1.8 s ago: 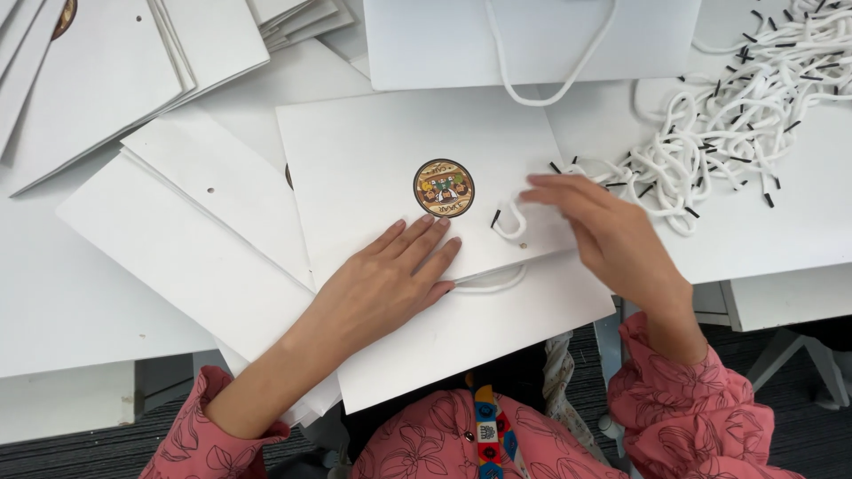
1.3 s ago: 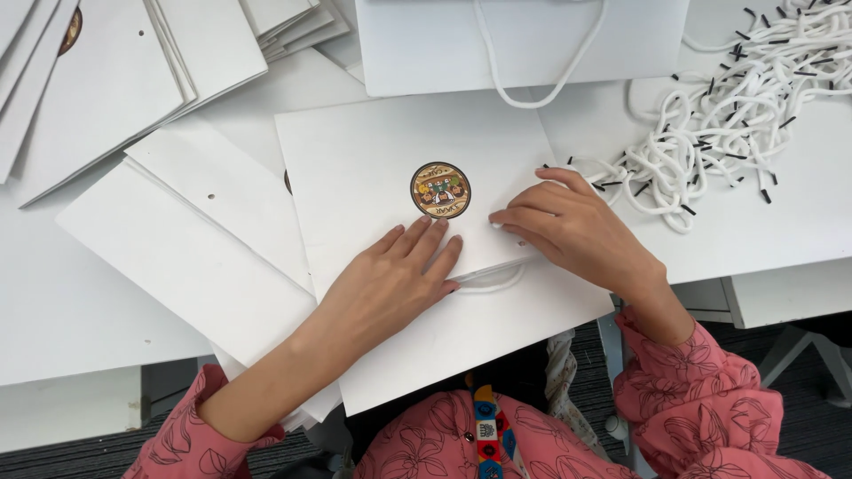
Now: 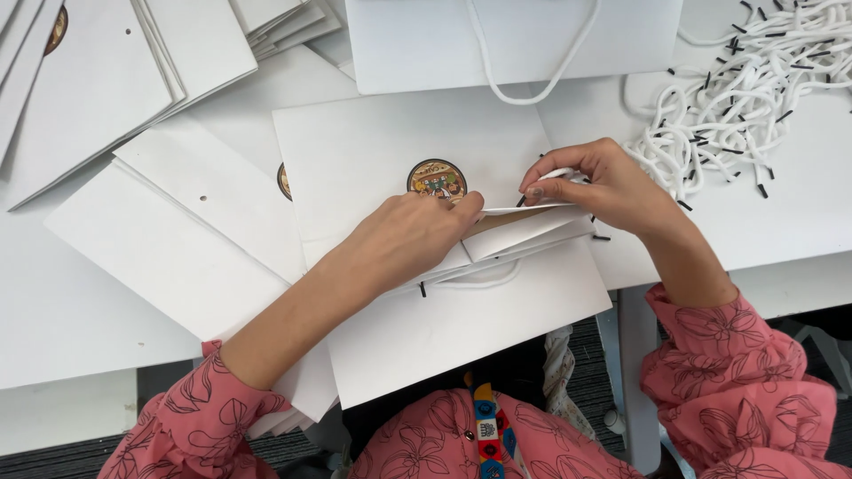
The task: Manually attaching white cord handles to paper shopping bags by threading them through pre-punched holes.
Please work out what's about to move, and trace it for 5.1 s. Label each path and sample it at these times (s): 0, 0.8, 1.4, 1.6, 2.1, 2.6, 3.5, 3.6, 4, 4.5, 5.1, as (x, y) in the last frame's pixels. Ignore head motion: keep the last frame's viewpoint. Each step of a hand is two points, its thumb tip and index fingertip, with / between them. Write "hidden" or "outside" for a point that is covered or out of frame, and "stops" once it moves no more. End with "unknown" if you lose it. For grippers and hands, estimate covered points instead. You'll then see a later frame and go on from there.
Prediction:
white cord with black tips: (556, 174) (533, 174) (563, 184) (543, 178) (547, 177) (537, 198) (490, 225) (484, 228) (462, 241) (461, 245) (482, 279)
left hand: (473, 222)/(459, 216) (461, 217)/(453, 213) (451, 220)/(460, 206) (448, 214)/(456, 205) (453, 205)/(460, 195) (460, 229)/(448, 219) (380, 281)/(384, 248) (383, 281)/(386, 248) (388, 283)/(389, 250) (389, 282)/(390, 247) (387, 255)/(384, 212)
right hand: (535, 185)/(526, 186) (522, 196)/(520, 205) (523, 204)/(516, 208) (534, 224)/(510, 190) (526, 215)/(517, 205) (533, 244)/(521, 185) unknown

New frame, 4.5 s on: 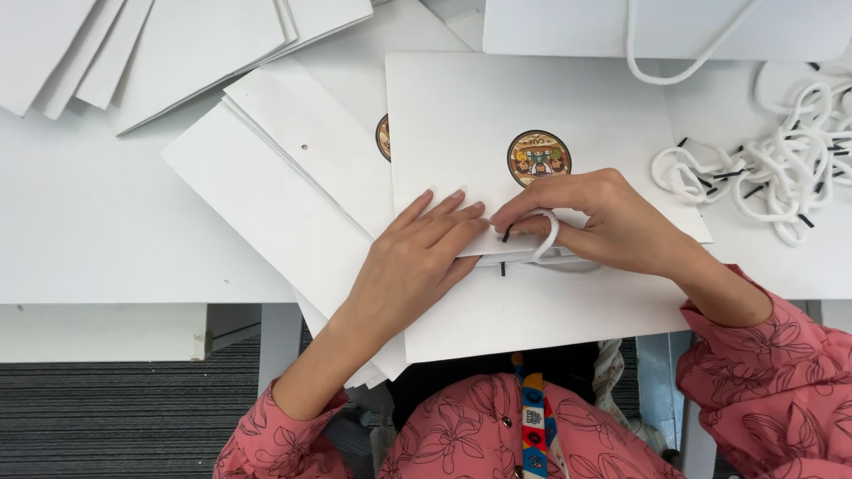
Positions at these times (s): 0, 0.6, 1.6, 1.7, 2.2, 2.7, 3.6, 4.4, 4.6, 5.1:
white paper bag with round logo: (543, 206) (543, 207) (544, 224) (546, 223) (546, 220) (544, 224) (557, 205) hidden outside outside
white cord with black tips: (551, 233) (572, 273) (492, 243) (494, 242) (555, 274) (553, 275) (588, 284) outside outside outside
left hand: (473, 260)/(482, 224) (483, 232)/(488, 186) (462, 232)/(483, 216) (461, 233)/(478, 218) (471, 240)/(488, 218) (468, 245)/(484, 213) (518, 348)/(519, 244) (725, 221)/(830, 96) outside outside
right hand: (524, 236)/(502, 223) (593, 252)/(500, 206) (516, 240)/(508, 242) (513, 236)/(500, 240) (559, 309)/(573, 295) (570, 303)/(577, 283) (603, 318)/(598, 271) unknown

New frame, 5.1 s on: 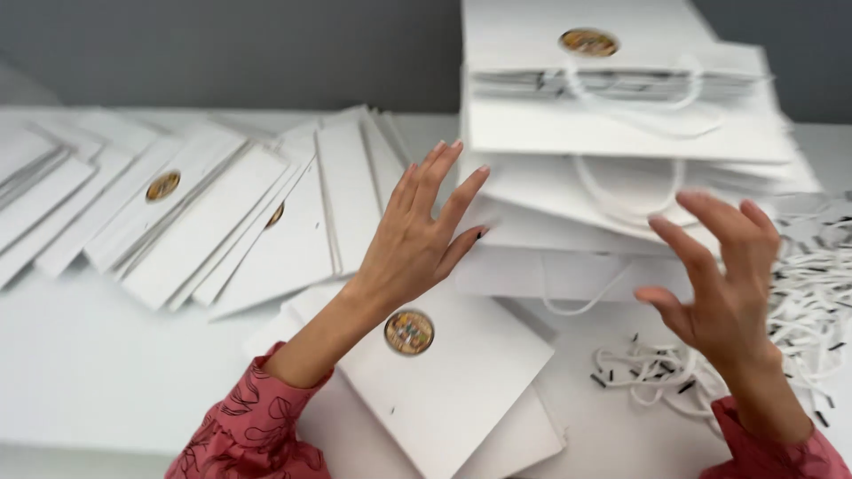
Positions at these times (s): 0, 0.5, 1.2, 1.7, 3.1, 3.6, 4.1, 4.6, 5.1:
white paper bag with round logo: (433, 366) (431, 350) (478, 386) (494, 379) (495, 406) (491, 406) stops
white cord with black tips: hidden hidden hidden (649, 299) (657, 368) (654, 372) stops
left hand: (482, 230)/(479, 173) (380, 370)/(360, 323) outside/(492, 420) (499, 445)/(507, 378) (476, 327)/(464, 349) (474, 331)/(458, 343) (474, 332)/(460, 335) (473, 333)/(461, 345) (472, 334)/(460, 350)
right hand: (626, 296)/(647, 220) (537, 363)/(527, 320) (608, 297)/(584, 279) (658, 328)/(649, 309) (606, 465)/(591, 445) (595, 435)/(578, 419) (581, 414)/(581, 409) (577, 420)/(561, 401) (586, 432)/(565, 419)

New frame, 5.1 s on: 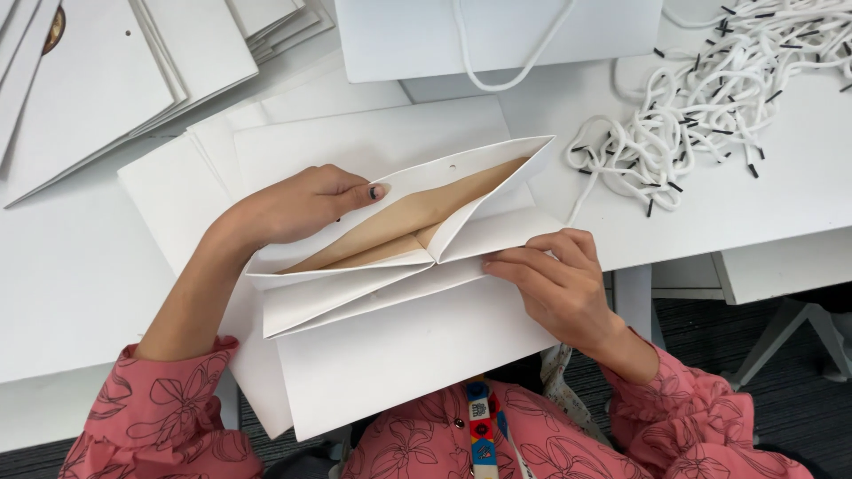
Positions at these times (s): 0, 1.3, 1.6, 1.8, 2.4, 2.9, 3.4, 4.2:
white paper bag with round logo: (406, 266) (409, 253) (412, 257) (400, 249) (413, 236) (431, 236) stops
white cord with black tips: (580, 202) (620, 162) (637, 158) (660, 152) (659, 261) (510, 241) (480, 198) (485, 178)
left hand: (381, 190)/(374, 211) (455, 295)/(456, 238) (414, 257)/(475, 204) (400, 239)/(469, 181) (403, 198)/(437, 182) (438, 277)/(471, 178) (416, 176)/(452, 151) (390, 222)/(454, 163)
right hand: (512, 273)/(491, 264) (682, 108)/(685, 101) (740, 69)/(741, 57) (824, 75)/(812, 73) (796, 319)/(787, 330) (488, 315)/(467, 303) (438, 250)/(438, 240) (421, 244)/(411, 234)

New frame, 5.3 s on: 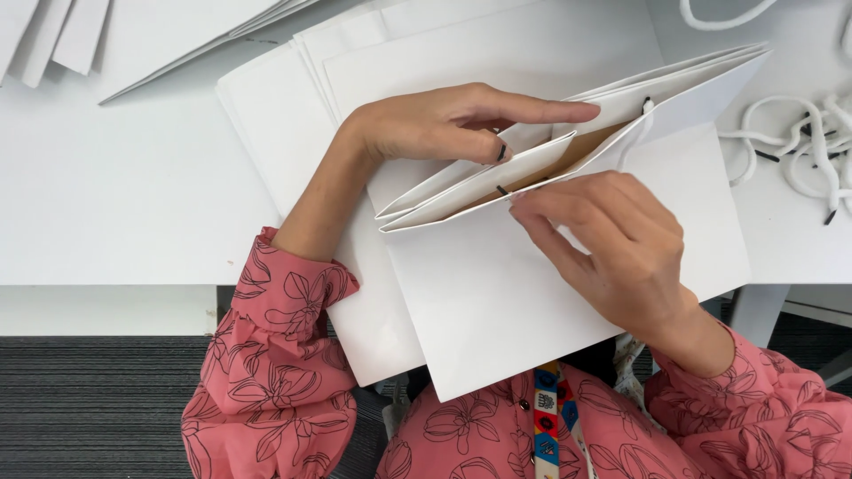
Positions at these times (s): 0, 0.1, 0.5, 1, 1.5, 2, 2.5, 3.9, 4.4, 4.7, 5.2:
white paper bag with round logo: (546, 200) (546, 200) (547, 201) (542, 200) (542, 205) (543, 191) (529, 203) (528, 193) (531, 198) stops
white cord with black tips: (631, 144) (631, 144) (663, 153) (554, 295) (562, 290) (566, 309) stops
white cord with black tips: hidden hidden hidden hidden hidden (803, 96) (827, 152) (734, 181) (699, 166) (814, 164) (688, 144)
left hand: (480, 161)/(581, 118) (479, 163)/(588, 117) (493, 180)/(596, 132) (517, 247)/(620, 160) (541, 253)/(620, 201) (496, 253)/(543, 208) (536, 260)/(553, 233) (516, 248)/(550, 223) (482, 210)/(566, 185) (480, 204)/(561, 181) (487, 196)/(564, 175)
right hand: (524, 211)/(528, 203) (521, 202)/(538, 193) (519, 238)/(512, 226) (542, 264)/(531, 249) (574, 276)/(591, 263) (768, 170)/(775, 154) (692, 184)/(654, 175) (641, 209)/(629, 191) (633, 213)/(630, 170) (623, 208)/(637, 164) (637, 183)/(637, 172)

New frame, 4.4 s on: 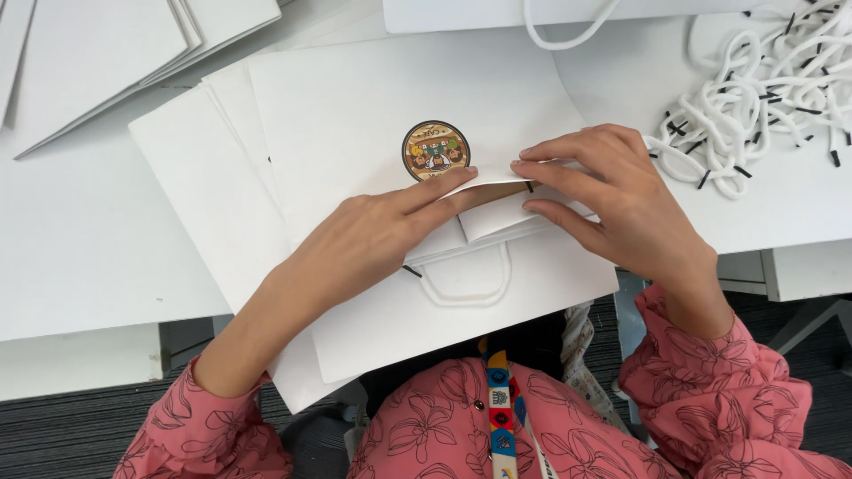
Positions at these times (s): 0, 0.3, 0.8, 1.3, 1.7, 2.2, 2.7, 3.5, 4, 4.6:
white paper bag with round logo: (439, 206) (440, 211) (438, 212) (435, 209) (424, 210) (438, 208) (436, 210) (460, 195) (457, 192) (456, 187)
white cord with black tips: (572, 162) (657, 151) (562, 144) (528, 164) (579, 161) (597, 158) (713, 125) (664, 141) (567, 229) (438, 223)
left hand: (399, 223)/(468, 191) (396, 218)/(466, 188) (401, 209)/(464, 182) (410, 212)/(470, 184) (414, 259)/(458, 232) (365, 278)/(389, 254) (341, 289)/(387, 255) (386, 280)/(392, 257) (391, 274)/(393, 257) (396, 277)/(393, 257)
right hand: (529, 209)/(517, 171) (521, 206)/(523, 166) (529, 182)/(525, 173) (515, 195)/(530, 196) (617, 170)/(621, 147) (656, 164)/(657, 153) outside (705, 118)/(705, 116) (549, 212)/(549, 204) (439, 228)/(418, 209)

